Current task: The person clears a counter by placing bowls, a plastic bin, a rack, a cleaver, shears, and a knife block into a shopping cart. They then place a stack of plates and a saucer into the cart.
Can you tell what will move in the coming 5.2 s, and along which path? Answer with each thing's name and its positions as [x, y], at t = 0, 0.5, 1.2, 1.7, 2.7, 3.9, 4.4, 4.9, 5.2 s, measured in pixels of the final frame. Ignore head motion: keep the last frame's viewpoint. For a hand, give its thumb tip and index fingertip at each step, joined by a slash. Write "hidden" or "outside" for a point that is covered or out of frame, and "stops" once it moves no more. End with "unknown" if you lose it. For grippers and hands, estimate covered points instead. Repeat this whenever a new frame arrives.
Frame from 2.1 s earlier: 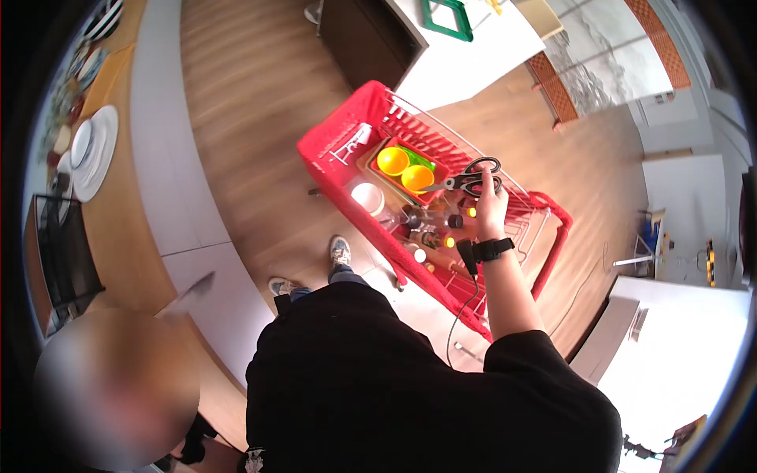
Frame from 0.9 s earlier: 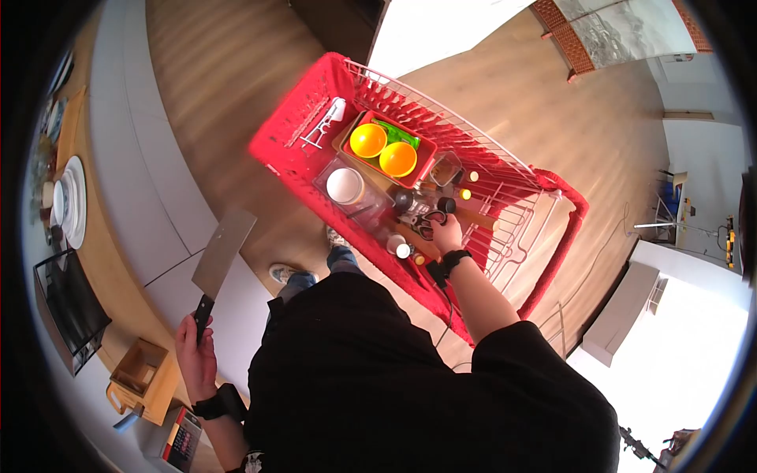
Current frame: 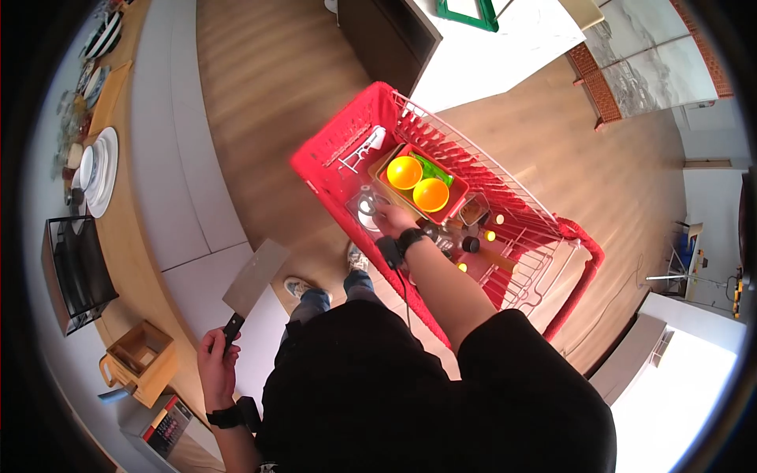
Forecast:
black-handled kitchen shears: [368, 206] [365, 158] hidden hidden hidden hidden hidden hidden hidden
black-handled steel cleaver: [251, 287] [260, 258] [368, 165] [361, 161] [367, 152] hidden hidden hidden hidden
blue-handled knife: [115, 395] [115, 395] [115, 395] [115, 395] [115, 395] [115, 395] [107, 416] [112, 435] [106, 415]
left hand: [217, 332]/[224, 328] [237, 317]/[241, 303] [231, 312]/[218, 294] [245, 392]/[213, 380] unknown
right hand: [376, 201]/[377, 195] [335, 216]/[331, 221] [356, 191]/[351, 194] [355, 182]/[355, 181] [351, 183]/[352, 179] [346, 254]/[340, 231] [288, 287]/[280, 269] [130, 442]/[138, 425] [149, 435]/[153, 427]

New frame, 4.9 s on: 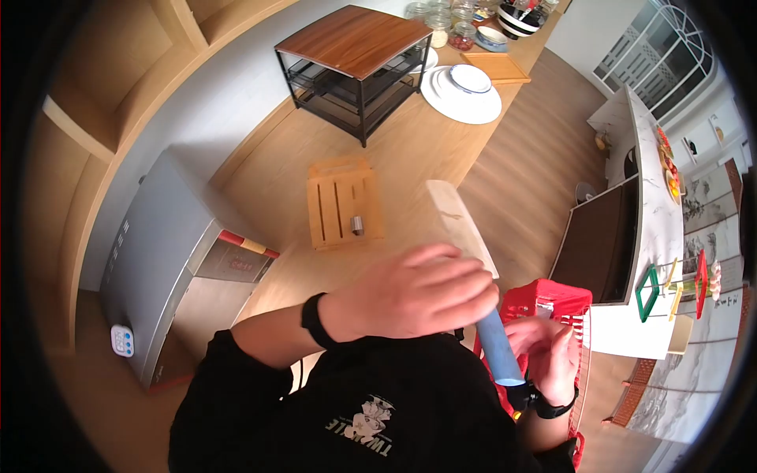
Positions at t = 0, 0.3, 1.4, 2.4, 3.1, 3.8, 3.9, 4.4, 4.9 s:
blue-handled knife: [479, 278] [502, 265] [573, 341] [543, 319] [533, 320] stops
wooden knife block: [345, 203] [345, 203] [549, 219] [591, 297] [581, 319] [573, 324] stops
red shopping cart: [544, 349] [544, 349] [544, 349] [544, 349] [544, 349] [544, 349] [544, 349] [544, 349] [522, 388]
left hand: [468, 303]/[485, 291] [481, 295]/[507, 280] [573, 202]/[561, 199] [609, 282]/[606, 284] [595, 306]/[591, 301] [584, 312]/[581, 308] [584, 313]/[581, 309] [558, 282]/[555, 280] [450, 270]/[447, 268]
right hand: [547, 336]/[513, 323] [505, 340]/[494, 335] [562, 356]/[556, 358] [538, 320]/[536, 322] [536, 389]/[533, 388] [544, 416]/[547, 416] [544, 419]/[546, 419] outside outside

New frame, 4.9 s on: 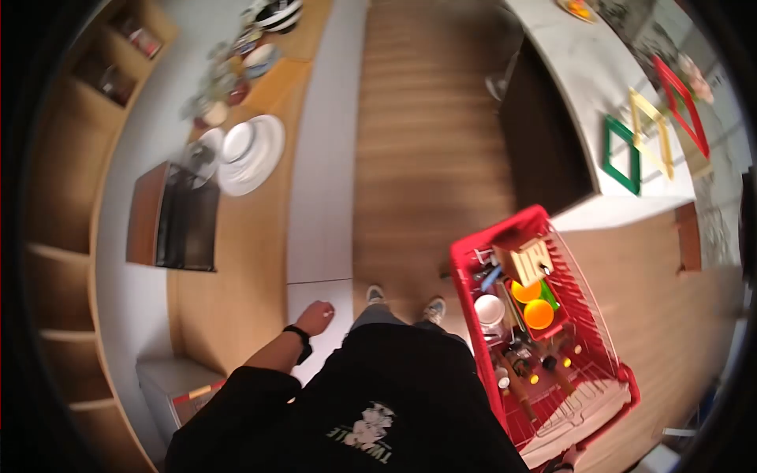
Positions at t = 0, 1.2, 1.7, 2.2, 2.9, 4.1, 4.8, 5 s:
red shopping cart: [538, 337] [542, 340] [542, 335] [539, 313] [544, 313] [526, 313] stops
left hand: [332, 314]/[332, 312] [366, 398]/[364, 395] [363, 434]/[361, 431] [356, 445]/[352, 440] [320, 429]/[335, 425] [252, 344]/[256, 338] stops
right hand: [574, 435]/[583, 431] [568, 444]/[573, 442] [570, 438]/[570, 438] [575, 430]/[579, 425] [571, 436]/[573, 434] [454, 370]/[456, 355] [462, 258]/[460, 245] [515, 272]/[514, 260]

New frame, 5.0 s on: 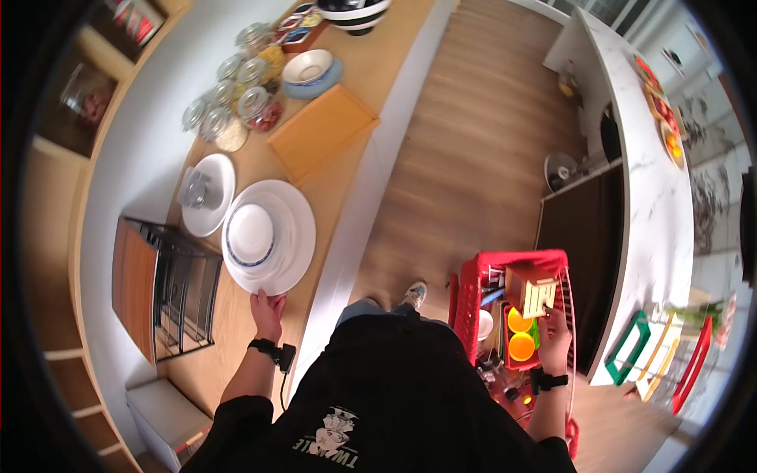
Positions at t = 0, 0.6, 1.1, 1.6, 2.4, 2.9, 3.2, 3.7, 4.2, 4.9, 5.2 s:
red shopping cart: [516, 349] [516, 349] [509, 368] [510, 375] [437, 340] stops
blue-and-white patterned bowl: [250, 235] [250, 235] [250, 235] [250, 235] [250, 235] [250, 235] [250, 235] [250, 235] [249, 229] [260, 243] [298, 279]
small white saucer: [250, 233] [250, 233] [250, 233] [250, 233] [250, 233] [250, 233] [250, 233] [252, 228] [248, 227] [331, 274] [314, 282]
left hand: [260, 289]/[264, 286] [260, 288]/[264, 282] [259, 283]/[272, 278] [258, 277]/[278, 276] [268, 265]/[273, 255] [262, 265]/[265, 260] [264, 275]/[268, 271] [254, 283]/[263, 293] [241, 247]/[244, 239] [248, 258]/[254, 244] [278, 281]/[289, 263]
right hand: [543, 321]/[547, 312] [532, 453]/[544, 458] [494, 450]/[498, 456] outside outside [455, 300]/[463, 279] [308, 257]/[313, 236] [273, 224]/[290, 225] [270, 217]/[280, 223] [359, 254]/[358, 247] [336, 263]/[344, 263]

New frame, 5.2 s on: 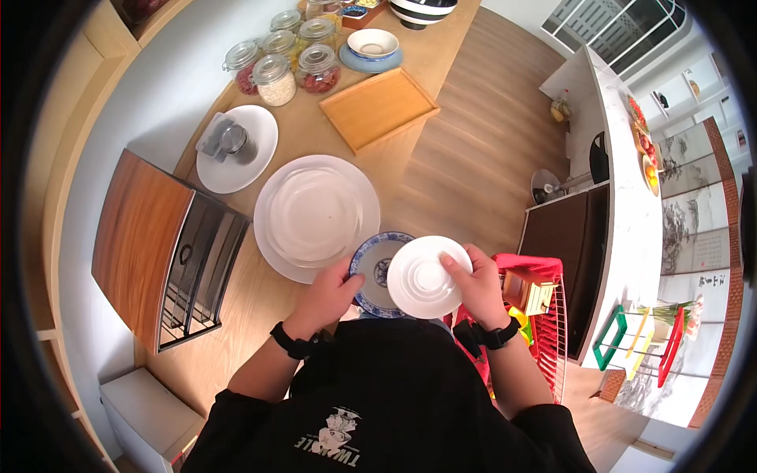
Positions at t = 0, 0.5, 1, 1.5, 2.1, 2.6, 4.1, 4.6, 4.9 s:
red shopping cart: [520, 329] [520, 329] [520, 329] [520, 329] [520, 329] [520, 329] [505, 378] stops
blue-and-white patterned bowl: [392, 274] [407, 293] [412, 305] [408, 311] [406, 310] [412, 310] [450, 387] [457, 398] [457, 396]
small white saucer: [429, 277] [431, 292] [435, 297] [419, 310] [406, 309] [415, 311] [434, 378] [446, 390] [450, 389]
left hand: [360, 276]/[369, 256] [379, 292]/[387, 280] [385, 302]/[394, 284] [383, 302]/[390, 289] [398, 309]/[396, 275] [402, 310]/[400, 278] [448, 385]/[448, 353] [455, 397]/[456, 368] [456, 396]/[458, 367]
right hand: [445, 258]/[444, 259] [446, 272]/[447, 273] [447, 279]/[454, 277] [438, 290]/[443, 272] [431, 294]/[430, 276] [436, 297]/[433, 282] [510, 467]/outside [505, 469]/[504, 472] [500, 470]/[500, 472]

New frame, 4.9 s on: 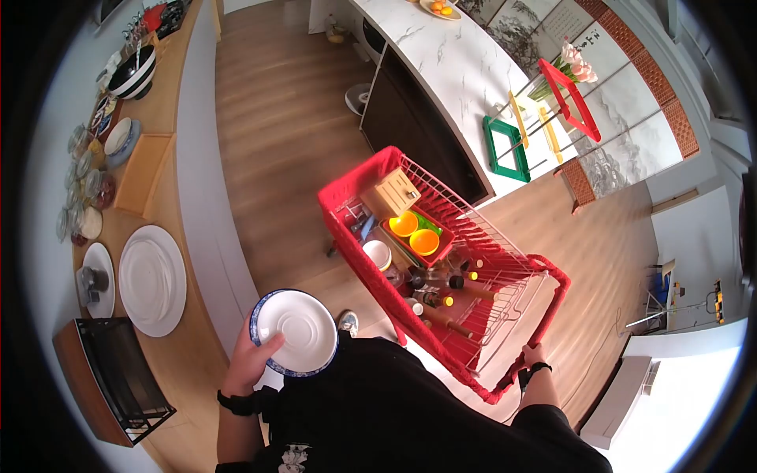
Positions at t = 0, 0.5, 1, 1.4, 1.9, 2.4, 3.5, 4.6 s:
red shopping cart: [438, 270] [439, 274] [445, 273] [435, 270] [234, 280] stops
blue-and-white patterned bowl: [293, 333] [300, 330] [297, 337] [277, 331] [264, 321] [184, 343] [164, 382] [164, 382]
small white saucer: [297, 331] [302, 328] [300, 335] [280, 329] [266, 319] [184, 340] [163, 378] [162, 379]
stack of white plates: [147, 279] [147, 279] [147, 279] [147, 279] [147, 279] [147, 279] [143, 282] [140, 253]
left hand: [282, 335]/[271, 306] [287, 332]/[275, 305] [286, 339]/[275, 310] [269, 334]/[258, 306] [254, 325]/[243, 297] [180, 346]/[178, 337] [162, 389]/[162, 388] [159, 324]/[174, 319]
right hand: [523, 346]/[526, 347] [523, 349]/[525, 350] [520, 345]/[522, 336] [535, 309]/[549, 305] [266, 308]/[270, 281] [180, 323]/[180, 310] [144, 271]/[153, 264] [146, 243]/[150, 236]

